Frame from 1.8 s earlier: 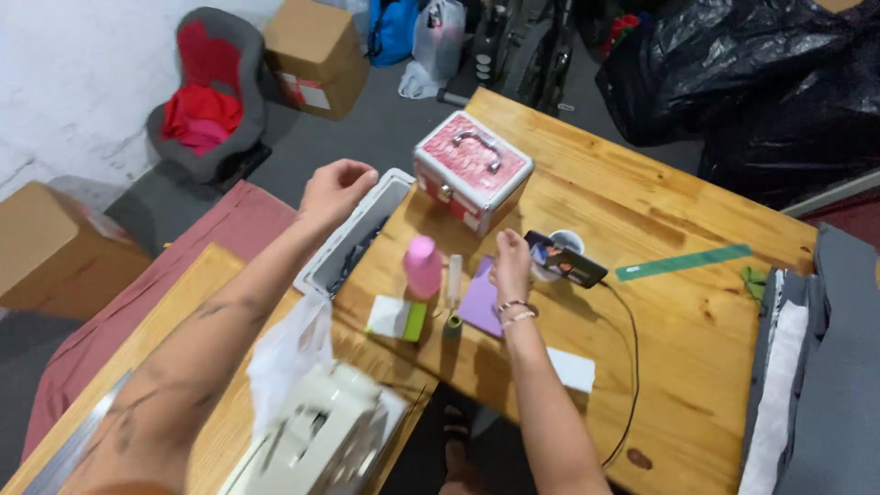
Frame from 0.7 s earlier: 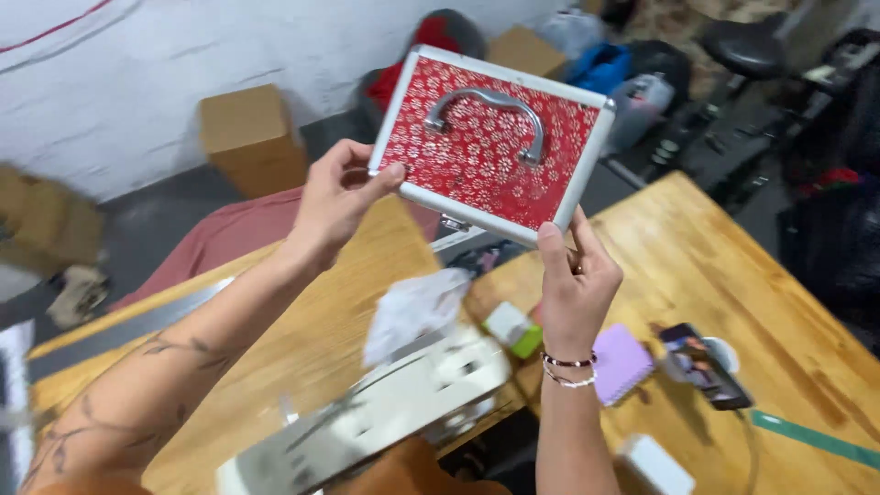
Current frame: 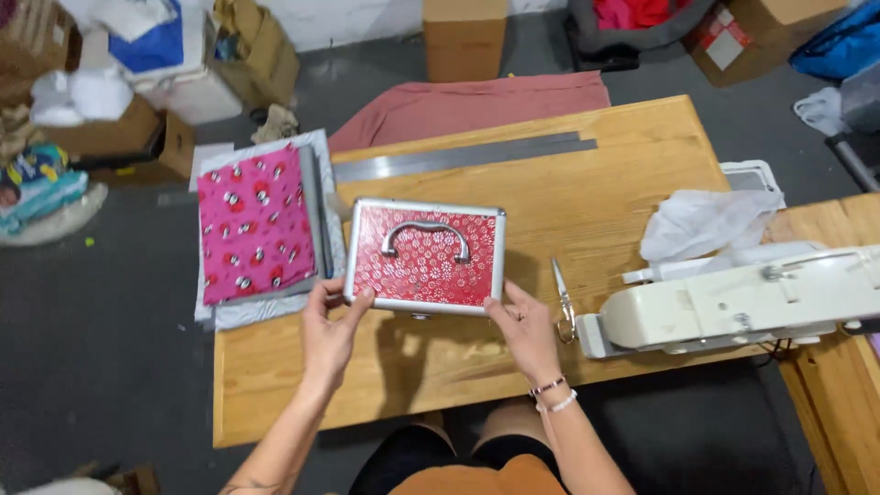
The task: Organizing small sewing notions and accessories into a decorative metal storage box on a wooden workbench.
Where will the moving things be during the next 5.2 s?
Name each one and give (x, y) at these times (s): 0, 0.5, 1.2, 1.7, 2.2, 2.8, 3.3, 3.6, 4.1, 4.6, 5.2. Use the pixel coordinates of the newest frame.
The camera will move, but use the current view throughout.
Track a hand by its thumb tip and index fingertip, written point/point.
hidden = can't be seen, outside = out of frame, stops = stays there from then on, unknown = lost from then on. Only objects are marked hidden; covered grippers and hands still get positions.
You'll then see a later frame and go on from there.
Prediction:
red patterned metal storage box: (426, 257) (422, 300) (423, 297) (410, 269) (406, 261) stops
bundle of ribbons, fabric scraps and bagged bobbins: hidden hidden hidden (388, 304) (401, 299) (424, 306) (314, 296) (299, 331) (314, 329) (305, 325) (298, 323)
small bag with green clip: hidden hidden hidden hidden hidden hidden (358, 293) (358, 293) (360, 307) (381, 261) (391, 253)
small bag with pink clip: hidden hidden hidden hidden hidden hidden (360, 277) (360, 277) (360, 277) (366, 260) (392, 272)
tiny white stub: hidden hidden hidden (526, 343) (515, 330) (501, 314) (481, 301) stops
left hand: (373, 292)/(356, 285) (376, 339)/(358, 330) (382, 346)/(384, 266) (346, 193)/(362, 206) (394, 318)/(413, 295) (405, 340)/(440, 295) (310, 304)/(301, 254) (283, 334)/(283, 299) (306, 325)/(291, 313) (305, 315)/(285, 308) (412, 313)/(414, 318)
right hand: (487, 303)/(495, 276) (469, 334)/(474, 319) (426, 355)/(429, 352) (504, 328)/(508, 334) (502, 313)/(502, 305) (499, 320)/(494, 314) (476, 296)/(468, 291) (422, 307)/(414, 299) (389, 331)/(383, 303) (416, 293)/(424, 279) (429, 289)/(435, 276)

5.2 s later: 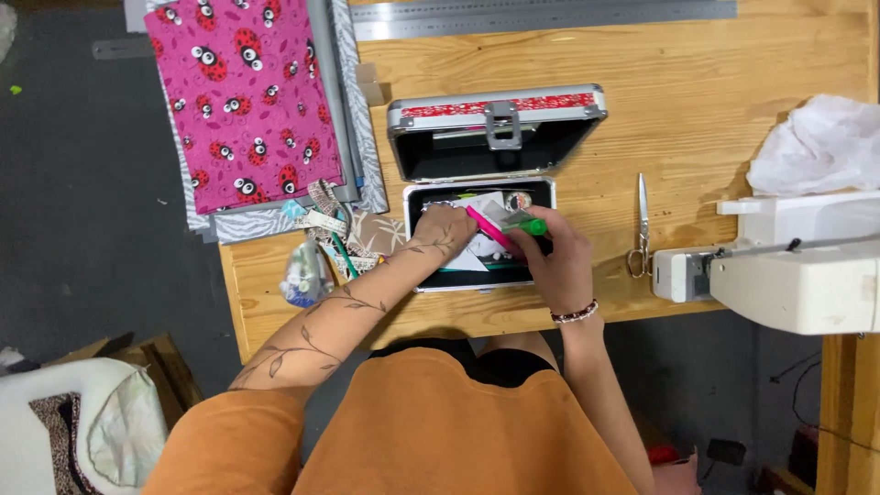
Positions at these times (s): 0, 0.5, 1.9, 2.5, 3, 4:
small bag with green clip: (525, 227) (550, 228) (496, 230) (556, 233) (557, 249) (516, 259)
white triangular scrap: (466, 261) (466, 261) (466, 261) hidden hidden (444, 212)
left hand: (460, 231)/(460, 236) (490, 246)/(496, 227) (436, 228)/(438, 221) (471, 231)/(466, 234) (471, 244)/(464, 240) (447, 225)/(448, 220)
right hand: (512, 229)/(523, 214) (542, 222)/(567, 202) (498, 235)/(505, 221) (548, 229)/(566, 218) (552, 231)/(571, 218) (514, 247)/(522, 234)

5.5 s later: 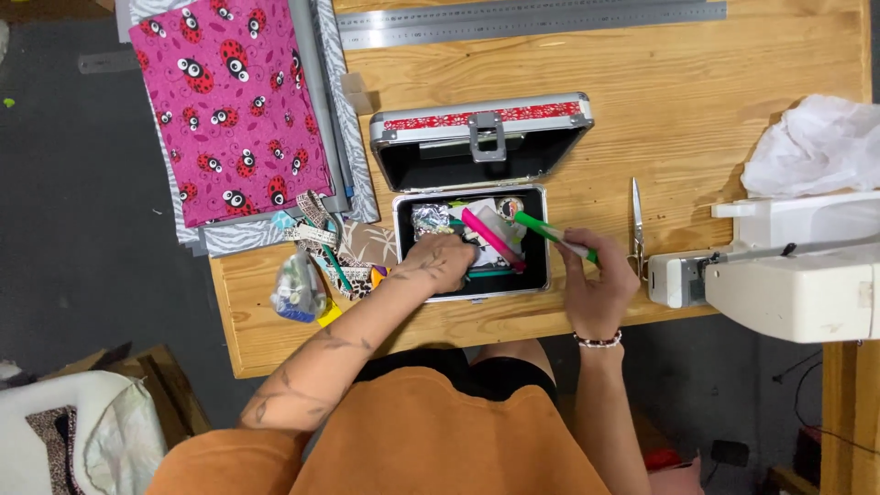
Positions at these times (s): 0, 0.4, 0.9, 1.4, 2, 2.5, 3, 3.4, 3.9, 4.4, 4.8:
small bag with green clip: (554, 237) (552, 243) (562, 251) (562, 255) (554, 251) (556, 255) (557, 253) (534, 227) (509, 251) (529, 276) (519, 237)
small bag with pink clip: (492, 237) (492, 237) (496, 235) (482, 241) (464, 219) (494, 233) (452, 214) (414, 228) stops
left hand: (464, 263)/(453, 266) (453, 256)/(440, 260) (491, 270)/(498, 247) (464, 269)/(461, 261) (469, 236)/(458, 236) (485, 240)/(498, 218) (468, 227)/(443, 238) (427, 221)/(405, 243) stops
right hand: (563, 239)/(569, 235) (563, 252)/(561, 250) (573, 270)/(570, 262) (573, 272)/(572, 267) (563, 256)/(563, 253) (563, 256)/(566, 256) (562, 255)/(569, 256) (532, 247)/(524, 238) (505, 281)/(494, 269) (519, 280)/(514, 270) (513, 238)/(521, 222)

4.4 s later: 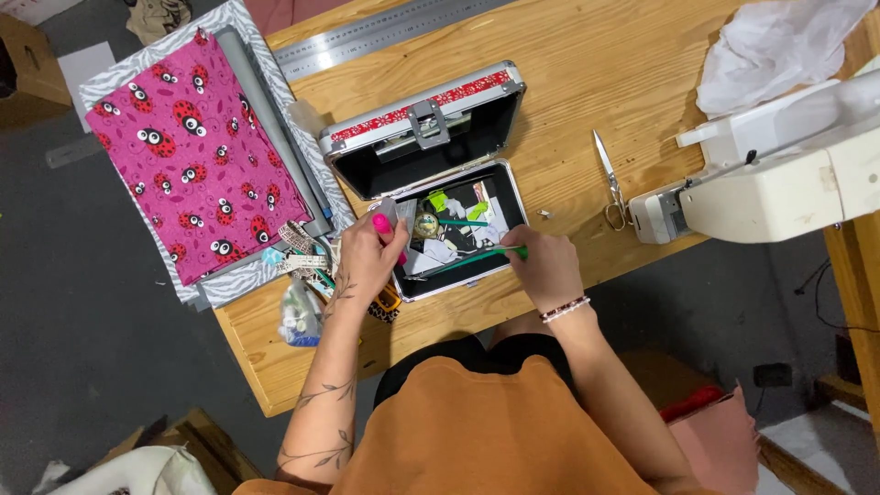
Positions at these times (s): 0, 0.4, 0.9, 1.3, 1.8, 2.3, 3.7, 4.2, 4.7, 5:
small bag with green clip: (516, 249) (494, 214) (520, 213) (496, 199) (511, 199) (510, 218) (498, 232) (507, 230) (501, 231) (460, 243)
small bag with pink clip: (389, 231) (384, 235) (385, 234) (411, 228) (480, 220) (469, 223) stops
left hand: (402, 223)/(385, 250) (403, 224)/(386, 249) (403, 223)/(387, 248) (429, 232)/(415, 244) (483, 219)/(477, 213) (421, 232)/(430, 208) (451, 245)/(448, 234) (412, 236)/(404, 227) (382, 245)/(388, 222) (345, 268)/(347, 252)
right hand: (507, 255)/(500, 247) (490, 216)/(492, 199) (514, 217)/(518, 200) (495, 203)/(490, 199) (508, 199)/(509, 197) (511, 218)/(510, 213) (497, 230)/(501, 223) (505, 229)/(509, 221) (498, 227)/(501, 222) (465, 233)/(470, 228)

